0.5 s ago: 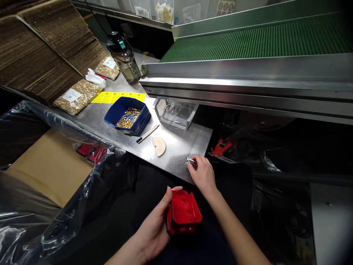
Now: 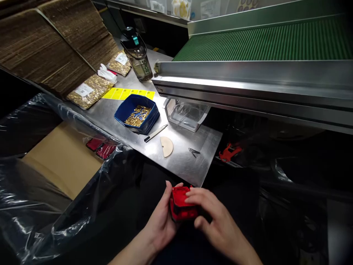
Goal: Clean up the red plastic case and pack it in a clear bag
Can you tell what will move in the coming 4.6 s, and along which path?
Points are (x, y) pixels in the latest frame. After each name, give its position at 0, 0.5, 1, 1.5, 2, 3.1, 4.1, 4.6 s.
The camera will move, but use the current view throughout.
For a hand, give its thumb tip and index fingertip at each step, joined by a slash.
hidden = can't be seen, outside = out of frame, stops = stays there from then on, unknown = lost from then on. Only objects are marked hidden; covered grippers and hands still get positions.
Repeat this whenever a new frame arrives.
red plastic case with black rim: (183, 203) (205, 206) (199, 205) (166, 192) (129, 196) (177, 220) (170, 234) (166, 236)
beige half-round felt pad: (167, 146) (167, 146) (167, 146) (167, 146) (163, 145) (198, 207) (176, 242) (175, 235)
left hand: (170, 183)/(182, 186) (207, 216)/(203, 185) (185, 188)/(196, 184) (162, 210)/(169, 176) (120, 218)/(129, 173) (172, 208)/(180, 191) (168, 197)/(181, 208) (164, 197)/(179, 208)
right hand: (194, 221)/(186, 203) (210, 198)/(205, 208) (204, 197)/(197, 205) (183, 186)/(174, 181) (158, 150)/(164, 140) (189, 207)/(186, 197) (187, 247)/(189, 247) (180, 239)/(185, 242)

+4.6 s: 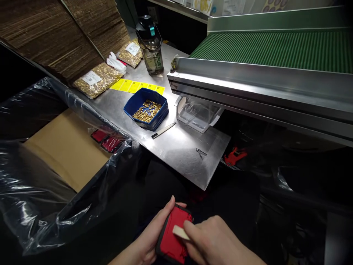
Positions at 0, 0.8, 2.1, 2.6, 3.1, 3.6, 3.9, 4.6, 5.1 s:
red plastic case with black rim: (174, 235) (173, 231) (173, 227) (173, 226) (158, 222) (143, 217) (134, 214) (138, 225) (169, 234)
beige half-round felt pad: (181, 233) (181, 229) (187, 233) (191, 226) (177, 156) (173, 147) stops
orange air blow gun: (234, 157) (234, 157) (234, 157) (234, 157) (234, 157) (228, 159) (229, 181) (182, 227) (195, 214)
right hand: (189, 239)/(193, 242) (187, 239)/(192, 241) (187, 229)/(191, 234) (190, 233)/(194, 234) (183, 154)/(185, 152) (239, 157)/(229, 148) (235, 178)/(222, 170) (195, 235)/(196, 229) (213, 220)/(212, 218)

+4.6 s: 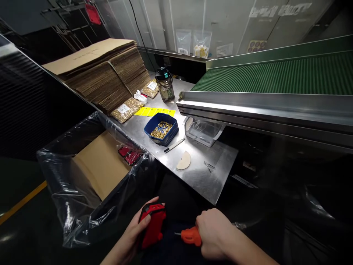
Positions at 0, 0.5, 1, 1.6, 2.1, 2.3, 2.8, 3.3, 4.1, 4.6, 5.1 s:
red plastic case with black rim: (153, 225) (181, 248) (191, 214) (194, 217) (208, 209) (226, 198) (235, 196) (221, 188) (214, 185) (223, 181) (223, 181)
orange air blow gun: (191, 236) (202, 220) (221, 247) (242, 172) (247, 170) stops
left hand: (153, 213)/(158, 198) (167, 259)/(186, 211) (171, 206)/(175, 194) (173, 195)/(190, 205) (180, 193)/(196, 203) (184, 192)/(201, 200) (198, 222)/(207, 208) (203, 225)/(202, 202) (198, 153)/(199, 155) (207, 124)/(205, 122) (200, 130)/(197, 134)
right hand: (204, 245)/(205, 241) (220, 228)/(220, 227) (234, 257)/(234, 255) (249, 172)/(243, 163) (254, 186)/(250, 175) (202, 236)/(201, 207) (215, 203)/(214, 210) (211, 200)/(208, 205) (211, 187)/(214, 197) unknown

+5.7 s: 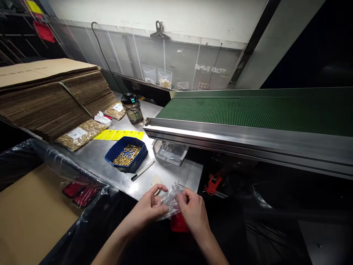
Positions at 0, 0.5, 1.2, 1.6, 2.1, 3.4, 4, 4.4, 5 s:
red plastic case with black rim: (179, 222) (179, 222) (177, 223) (178, 225) (176, 245) (155, 252) (173, 259) (168, 253) (162, 253)
small clear plastic bag: (170, 201) (149, 231) (155, 234) (150, 231) (169, 221) (159, 242) (187, 255) (170, 252) (167, 254)
left hand: (167, 198)/(165, 192) (138, 233)/(139, 229) (145, 225)/(140, 237) (140, 225)/(134, 237) (163, 229)/(161, 243) (188, 258)/(192, 262) outside/(190, 244) outside/(177, 228) (166, 264)/(178, 226)
right hand: (179, 194)/(186, 205) (156, 219)/(159, 221) (192, 222)/(185, 221) (197, 233)/(188, 230) outside/(177, 246) (177, 262)/(171, 252) (182, 251)/(175, 261) unknown

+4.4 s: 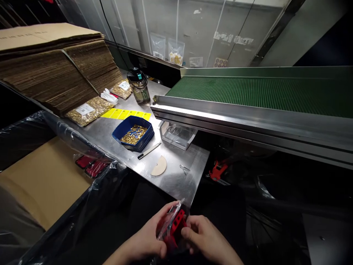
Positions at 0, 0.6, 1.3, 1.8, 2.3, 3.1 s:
red plastic case with black rim: (174, 227) (170, 225) (161, 234) (166, 242) (165, 228) (159, 236)
small clear plastic bag: (173, 224) (170, 225) (163, 226) (169, 238) (168, 230) (160, 233)
left hand: (160, 259)/(180, 204) (169, 234)/(180, 202) (168, 210)/(175, 213) (180, 216)/(181, 227) (173, 254)/(180, 214) (163, 216)/(169, 204)

